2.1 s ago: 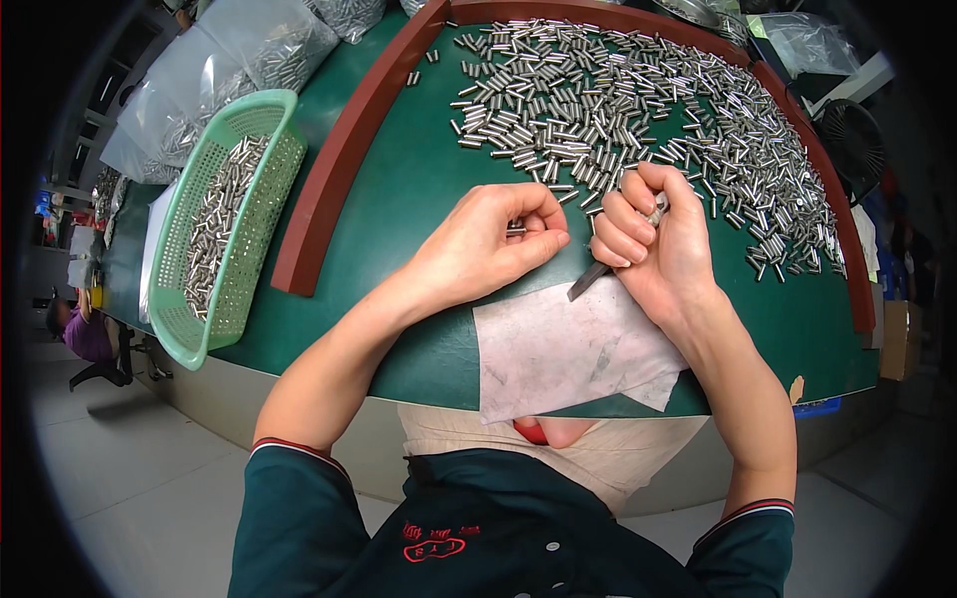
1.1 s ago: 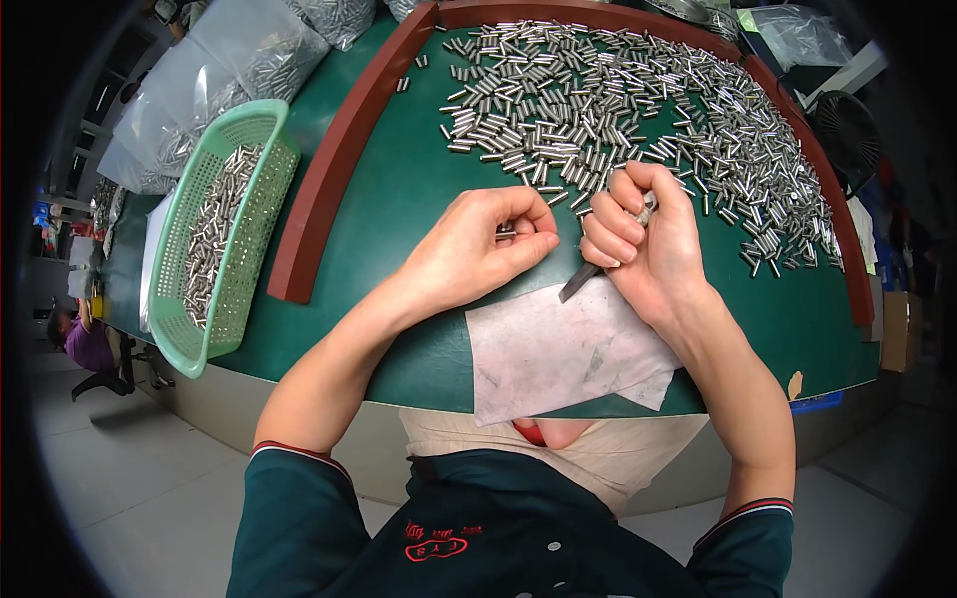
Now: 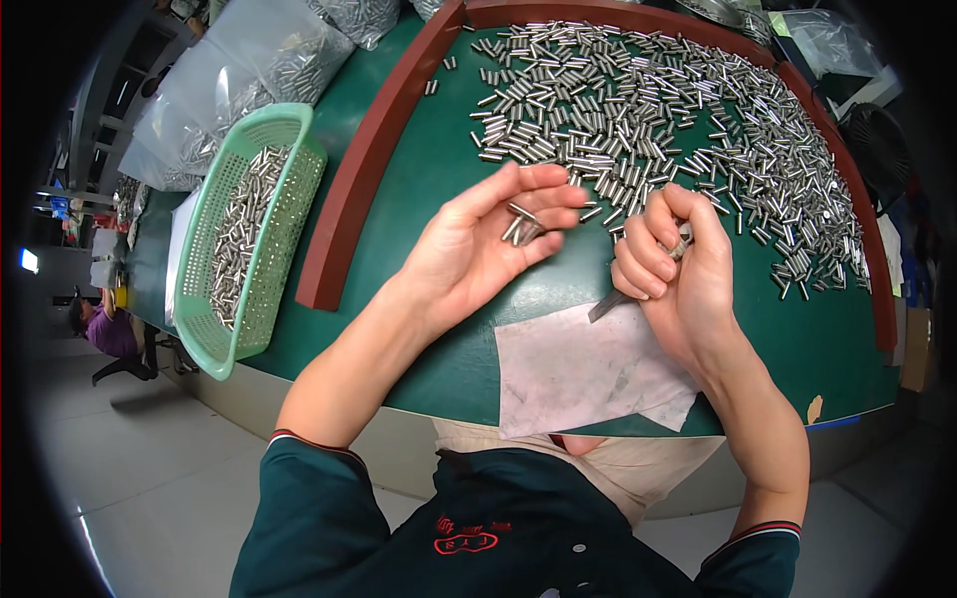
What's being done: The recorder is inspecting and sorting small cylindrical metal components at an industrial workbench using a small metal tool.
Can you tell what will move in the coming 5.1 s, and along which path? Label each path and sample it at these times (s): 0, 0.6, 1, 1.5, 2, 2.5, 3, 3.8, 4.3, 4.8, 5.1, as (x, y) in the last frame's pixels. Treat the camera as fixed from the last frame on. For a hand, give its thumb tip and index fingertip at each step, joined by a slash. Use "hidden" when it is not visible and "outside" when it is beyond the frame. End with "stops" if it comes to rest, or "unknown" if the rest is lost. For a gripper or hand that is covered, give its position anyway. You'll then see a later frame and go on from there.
flat metal scraper tool: (618, 296) (620, 296) (618, 298) (616, 301) (618, 301) hidden hidden (626, 324) stops
handful of small metal cylinders: (522, 224) hidden hidden hidden hidden (495, 235) (496, 237) hidden hidden hidden hidden
small metal cylinder: hidden hidden hidden (524, 190) (526, 163) (548, 192) (544, 195) (579, 316) stops
left hand: (503, 158)/(557, 171) (576, 236)/(565, 220) (537, 206)/(515, 190) (508, 192)/(510, 177) (520, 171)/(522, 175) (536, 193)/(553, 185) (538, 190)/(558, 194) (563, 325)/(554, 319) stops

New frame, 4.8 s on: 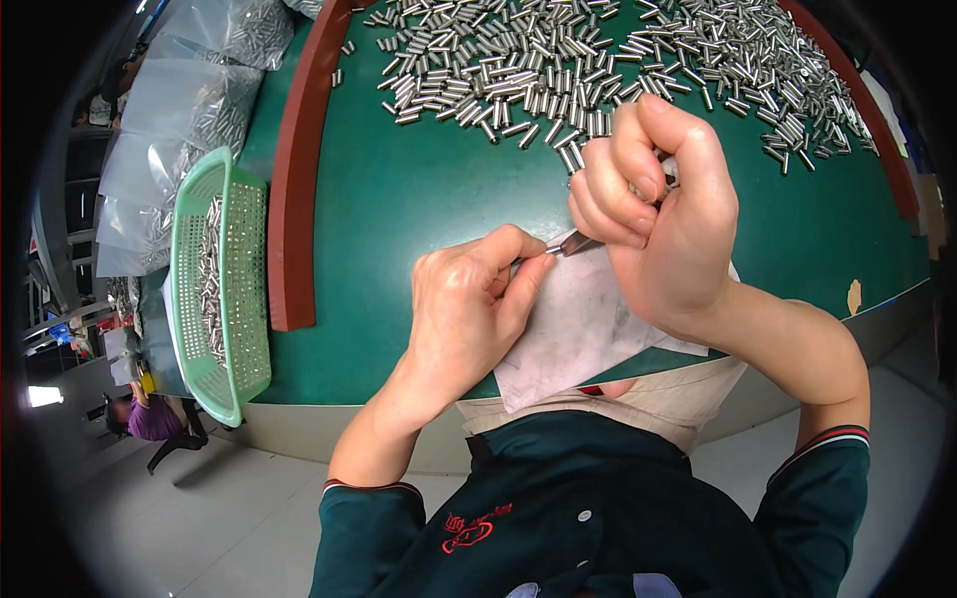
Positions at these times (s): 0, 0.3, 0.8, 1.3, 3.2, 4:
flat metal scraper tool: (586, 239) (579, 242) (611, 198) (644, 153) (639, 156) (649, 169)
small metal cylinder: (550, 250) (554, 252) (554, 252) (482, 256) (527, 192) (572, 288)
left hand: (535, 262)/(524, 262) (539, 264)/(528, 267) (538, 265)/(527, 275) (468, 255)/(479, 268) (526, 195)/(528, 199) (563, 297)/(554, 284)
right hand: (645, 99)/(656, 188) (639, 111)/(653, 205) (616, 147)/(626, 242) outside/(772, 104) (681, 18)/(712, 88) (692, 26)/(718, 114)

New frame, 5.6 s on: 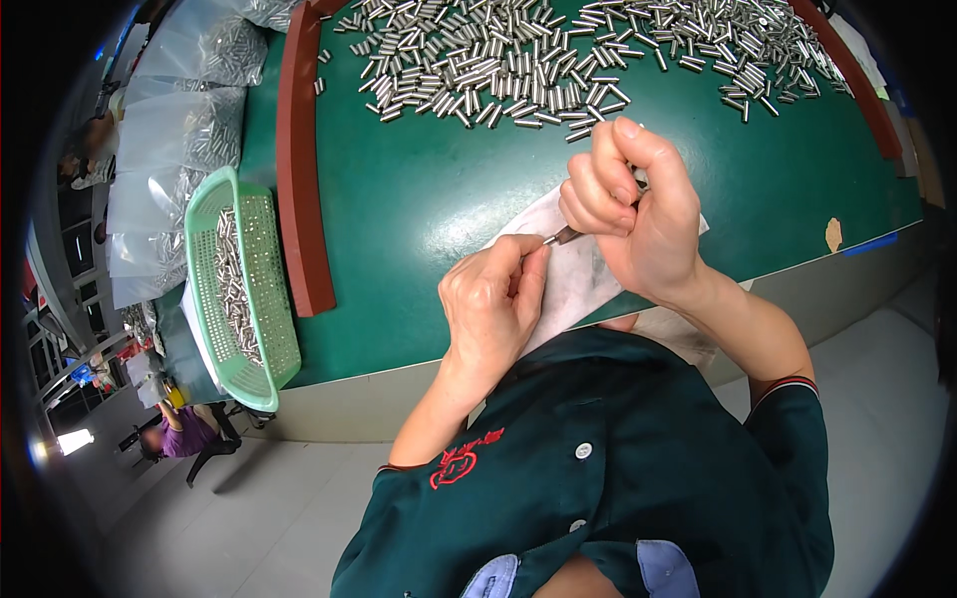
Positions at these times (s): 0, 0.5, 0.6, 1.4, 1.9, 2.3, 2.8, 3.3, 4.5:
flat metal scraper tool: (577, 230) (571, 234) (569, 235) (560, 242) (548, 235) (553, 246) (551, 245) (558, 240) (585, 216)
handful of small metal cylinders: hidden hidden hidden (474, 269) (370, 287) hidden hidden hidden hidden
left hand: (534, 253)/(527, 254) (536, 254)/(529, 255) (537, 252)/(531, 256) (446, 230)/(494, 221) (331, 256)/(360, 237) (176, 355)/(189, 331) (432, 215)/(456, 175) (499, 191)/(531, 153) (332, 408)/(333, 423)
right hand: (616, 123)/(630, 197) (592, 143)/(610, 221) (580, 155)/(603, 234) (625, 157)/(622, 226) (619, 204)/(616, 261) (629, 208)/(625, 262) (602, 235)/(607, 276) (620, 215)/(617, 266) (682, 163)/(672, 234)

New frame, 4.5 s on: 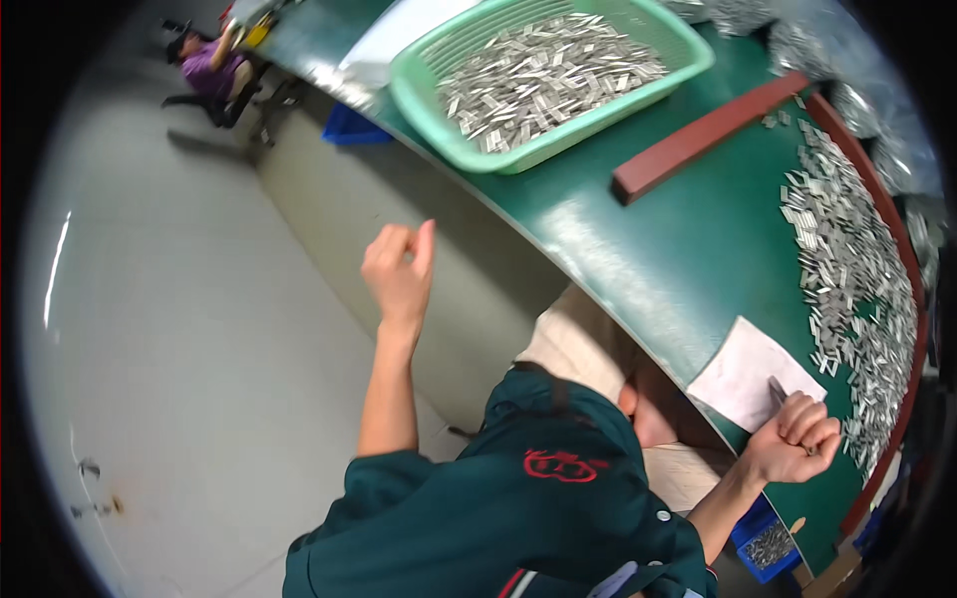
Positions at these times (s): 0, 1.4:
left hand: (423, 235)/(410, 247) (805, 320)/(836, 281)
right hand: (835, 432)/(802, 448) (800, 421)/(770, 433)

